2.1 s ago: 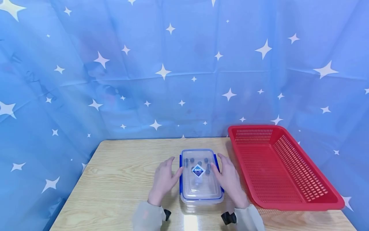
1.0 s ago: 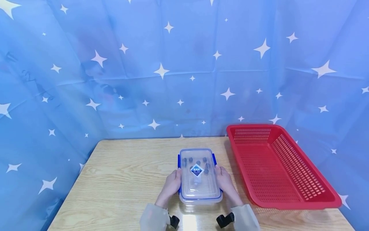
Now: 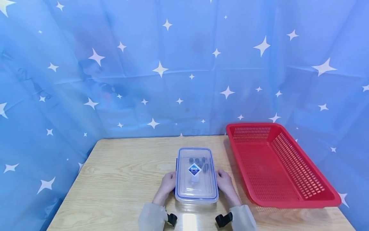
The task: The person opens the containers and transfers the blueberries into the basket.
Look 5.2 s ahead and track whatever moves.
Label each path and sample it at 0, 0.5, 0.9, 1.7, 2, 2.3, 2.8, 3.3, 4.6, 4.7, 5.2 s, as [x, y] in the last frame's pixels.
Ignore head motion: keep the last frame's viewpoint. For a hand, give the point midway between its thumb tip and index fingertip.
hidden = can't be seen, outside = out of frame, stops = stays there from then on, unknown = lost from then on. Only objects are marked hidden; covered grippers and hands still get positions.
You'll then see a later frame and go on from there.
clear plastic lid with blue rim and label: [196, 173] [196, 173] [196, 172] [192, 169] [185, 168] [177, 169] [163, 171] [146, 176] [135, 195] stops
left hand: [183, 175] [183, 173] [184, 174] [179, 170] [172, 169] [164, 170] [149, 172] [132, 177] [122, 197] [122, 198] [124, 183]
right hand: [221, 174] [218, 172] [217, 174] [214, 169] [207, 169] [199, 169] [185, 170] [168, 177] [156, 196] [156, 196] [161, 178]

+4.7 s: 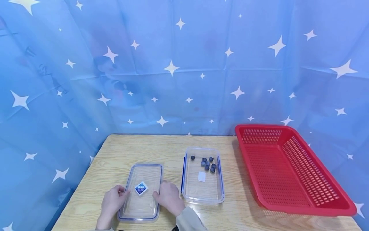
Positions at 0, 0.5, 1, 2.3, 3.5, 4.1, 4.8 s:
left hand: [131, 192] [133, 178] [154, 166] [191, 169] stops
right hand: [163, 193] [169, 175] [191, 160] [207, 159] [205, 161] [205, 164] [204, 159]

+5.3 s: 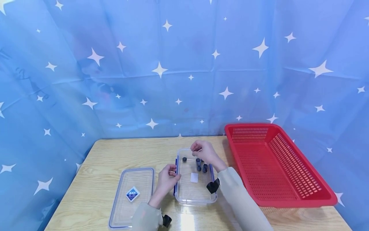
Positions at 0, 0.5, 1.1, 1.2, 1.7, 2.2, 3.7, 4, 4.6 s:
blueberry: hidden hidden [226, 134] [230, 134] [248, 137] [254, 142] hidden hidden [249, 178]
right hand: [197, 152] [208, 139] [231, 130] [235, 130] [254, 134] [259, 138] [227, 130] [215, 137] [201, 154]

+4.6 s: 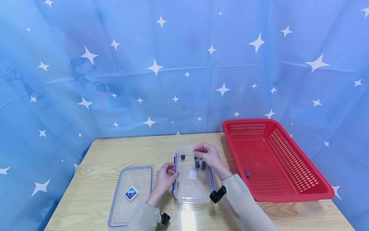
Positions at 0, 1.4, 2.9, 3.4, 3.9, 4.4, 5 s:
blueberry: [197, 166] hidden hidden hidden [192, 166] [195, 157] [214, 140]
right hand: [199, 151] [196, 164] [197, 168] [199, 171] [195, 166] [198, 156] [217, 138]

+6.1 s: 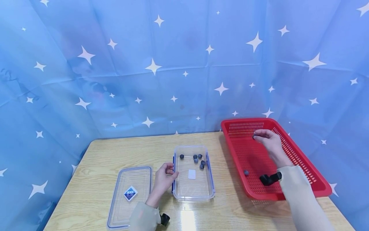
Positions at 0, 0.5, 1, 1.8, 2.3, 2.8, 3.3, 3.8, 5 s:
blueberry: [254, 137] [257, 142] [260, 152] stops
blueberry: [196, 160] [196, 160] [196, 160] [196, 160] [196, 160] [196, 160] [196, 160] [196, 160] [191, 169]
right hand: [259, 135] [262, 139] [260, 137] [232, 137] [213, 149] [201, 159] [198, 162] [197, 161] [192, 170]

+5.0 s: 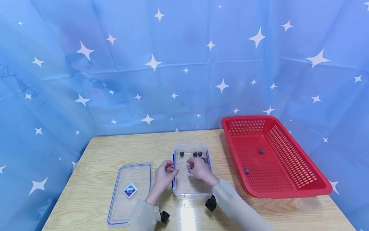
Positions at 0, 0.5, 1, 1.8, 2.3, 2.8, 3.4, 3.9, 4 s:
blueberry: [191, 167] [189, 168] [189, 169] [185, 164] [190, 156] [203, 146] [233, 138] [254, 134] [255, 133]
right hand: [192, 168] [192, 170] [193, 171] [189, 165] [193, 156] [207, 146] [237, 137] [257, 134] [258, 134]

